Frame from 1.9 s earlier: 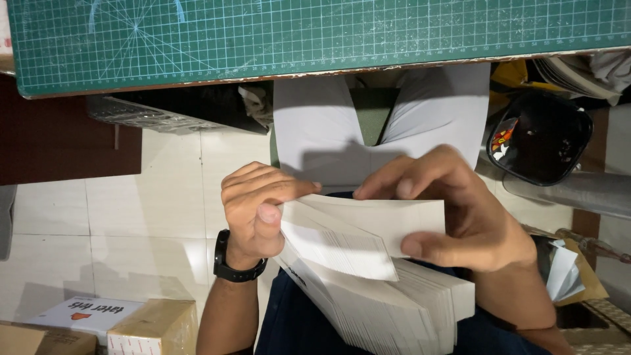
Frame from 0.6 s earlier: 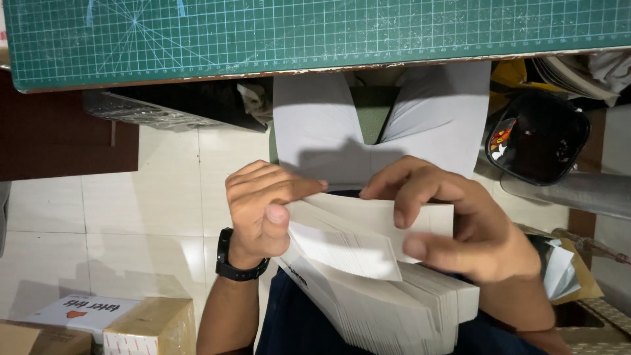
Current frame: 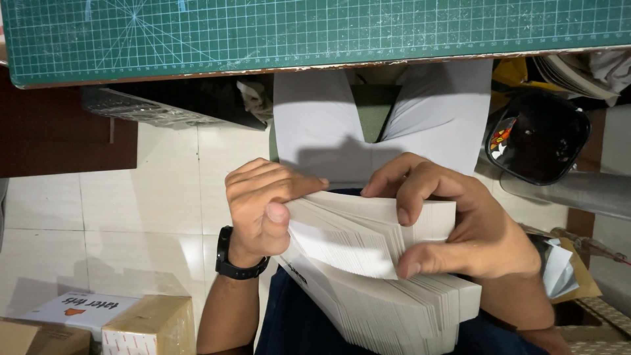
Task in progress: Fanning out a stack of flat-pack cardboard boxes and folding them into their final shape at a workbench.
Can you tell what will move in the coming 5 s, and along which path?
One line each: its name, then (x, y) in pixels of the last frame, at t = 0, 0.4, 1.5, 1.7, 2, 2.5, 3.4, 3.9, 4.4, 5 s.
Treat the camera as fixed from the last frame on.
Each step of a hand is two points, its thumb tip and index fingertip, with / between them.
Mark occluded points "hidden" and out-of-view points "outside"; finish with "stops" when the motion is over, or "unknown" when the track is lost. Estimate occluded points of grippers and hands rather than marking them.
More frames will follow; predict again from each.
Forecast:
stack of white flat-pack boxes: (396, 258) (397, 258) (341, 229) (326, 183) outside (328, 13) stops
stack of white flat-pack boxes: hidden hidden (260, 285) (266, 262) (277, 221) (316, 217) (339, 270) (325, 296) (308, 299) (318, 292)
left hand: (275, 205)/(322, 193) (272, 212)/(322, 190) (194, 275)/(214, 271) unknown
right hand: (400, 265)/(407, 223) (406, 235)/(407, 197) (406, 191)/(406, 164) (415, 115)/(425, 39) outside (542, 162)/(519, 153) (457, 298)/(479, 302) (363, 287)/(328, 230) (356, 308)/(320, 250) (353, 271)/(333, 237)

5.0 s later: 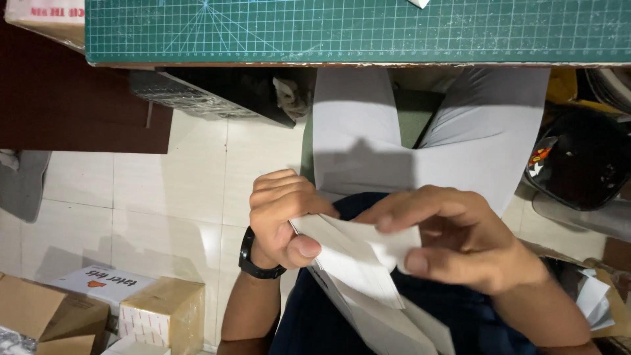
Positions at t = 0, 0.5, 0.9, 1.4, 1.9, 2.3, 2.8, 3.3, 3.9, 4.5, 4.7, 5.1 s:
stack of white flat-pack boxes: (365, 284) (372, 286) (370, 281) (369, 279) (370, 282) (364, 262) (384, 291) (376, 297) (380, 299) (385, 298) stops
left hand: (311, 245)/(328, 218) (318, 248)/(341, 210) (316, 240)/(340, 211) (318, 241)/(340, 211) (319, 240)/(341, 210) (327, 251)/(349, 214) (329, 251)/(359, 202) (325, 254)/(354, 205) (327, 254)/(355, 206) (331, 254)/(358, 207) stops
right hand: (403, 267)/(388, 230) (419, 300)/(402, 238) (421, 272)/(386, 237) (415, 280)/(384, 238) (410, 283)/(382, 240) (431, 275)/(408, 249) (430, 306)/(430, 243) (420, 301)/(425, 247) (426, 269)/(417, 238) (417, 304)/(426, 253) (417, 301)/(425, 253) (423, 263)/(414, 235)

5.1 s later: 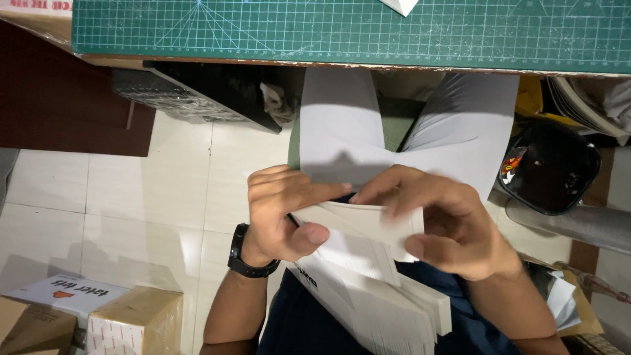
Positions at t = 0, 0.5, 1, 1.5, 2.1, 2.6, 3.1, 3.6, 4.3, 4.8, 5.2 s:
left hand: (320, 232)/(345, 192) (321, 230)/(348, 187) (329, 233)/(349, 188) (329, 232)/(349, 187) (336, 232)/(351, 185) (336, 232)/(353, 185) (333, 233)/(352, 186) (340, 233)/(355, 179) stops
right hand: (404, 243)/(397, 213) (401, 274)/(407, 228) (404, 284)/(403, 228) (398, 267)/(405, 224) (394, 273)/(403, 229) (394, 259)/(402, 226) (397, 259)/(401, 225) (399, 255)/(401, 229) (391, 255)/(407, 215) (385, 266)/(398, 220) (385, 259)/(396, 218)

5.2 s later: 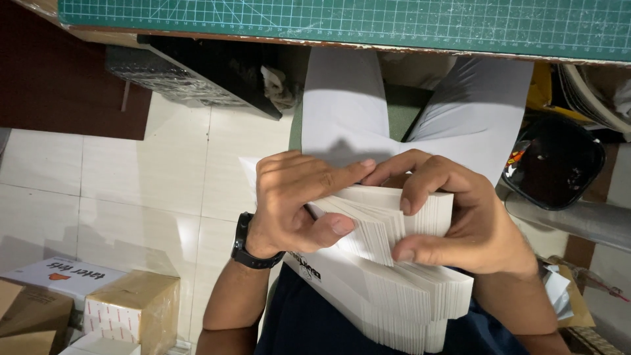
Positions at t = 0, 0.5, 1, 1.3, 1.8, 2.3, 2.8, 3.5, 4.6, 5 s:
stack of white flat-pack boxes: (377, 266) (374, 265) (375, 266) (374, 246) (383, 252) (375, 263) (374, 263) (375, 257) outside outside
left hand: (352, 222)/(367, 167) (358, 219)/(371, 160) (358, 219)/(372, 162) (354, 230)/(371, 170) (364, 223)/(384, 164) (364, 217)/(381, 162) (364, 217)/(380, 161) (360, 232)/(388, 177) (293, 108)/(273, 121) (313, 40)/(261, 89)
right hand: (396, 253)/(410, 211) (393, 261)/(404, 215) (393, 248)/(406, 217) (403, 240)/(396, 208) (399, 266)/(413, 220) (391, 249)/(410, 214) (392, 248)/(409, 213) (385, 232)/(399, 224) outside outside

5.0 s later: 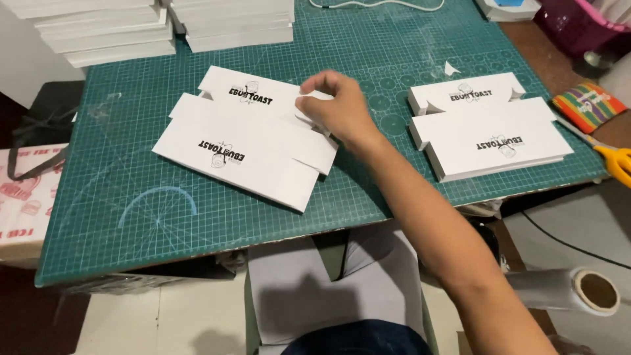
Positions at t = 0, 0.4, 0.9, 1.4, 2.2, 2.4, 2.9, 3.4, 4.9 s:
stack of white flat-pack boxes: (246, 136) (252, 138) (252, 138) (252, 138) (252, 143) (251, 139) (252, 134) (175, 113) (222, 145)
thin stack of white flat-pack boxes: hidden (256, 273) (509, 113) (490, 133) stops
left hand: (230, 297)/(204, 328) (253, 211)/(218, 260) (219, 117)/(204, 91) (221, 205)/(187, 186) (246, 197)/(212, 184) (251, 192)/(215, 185) (246, 202)/(212, 188) (170, 215)/(29, 198) (196, 193)/(132, 184)
right hand: (300, 100)/(308, 90) (324, 302)/(291, 253) (573, 134)/(580, 106) unknown

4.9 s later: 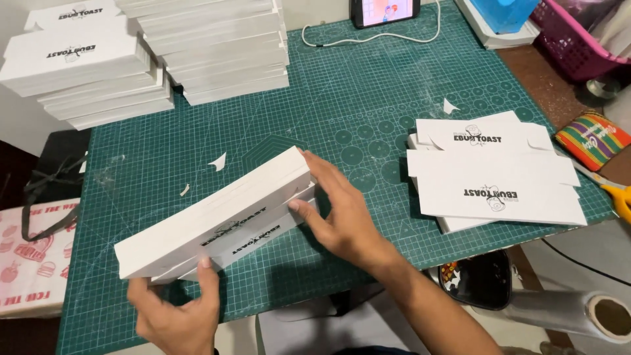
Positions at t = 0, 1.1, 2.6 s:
stack of white flat-pack boxes: (225, 219) (220, 217) (259, 211)
left hand: (203, 259)/(141, 263) (196, 260)/(145, 253) (259, 219)/(220, 192)
right hand: (293, 202)/(301, 156) (295, 197)/(306, 161) (300, 207)/(310, 170)

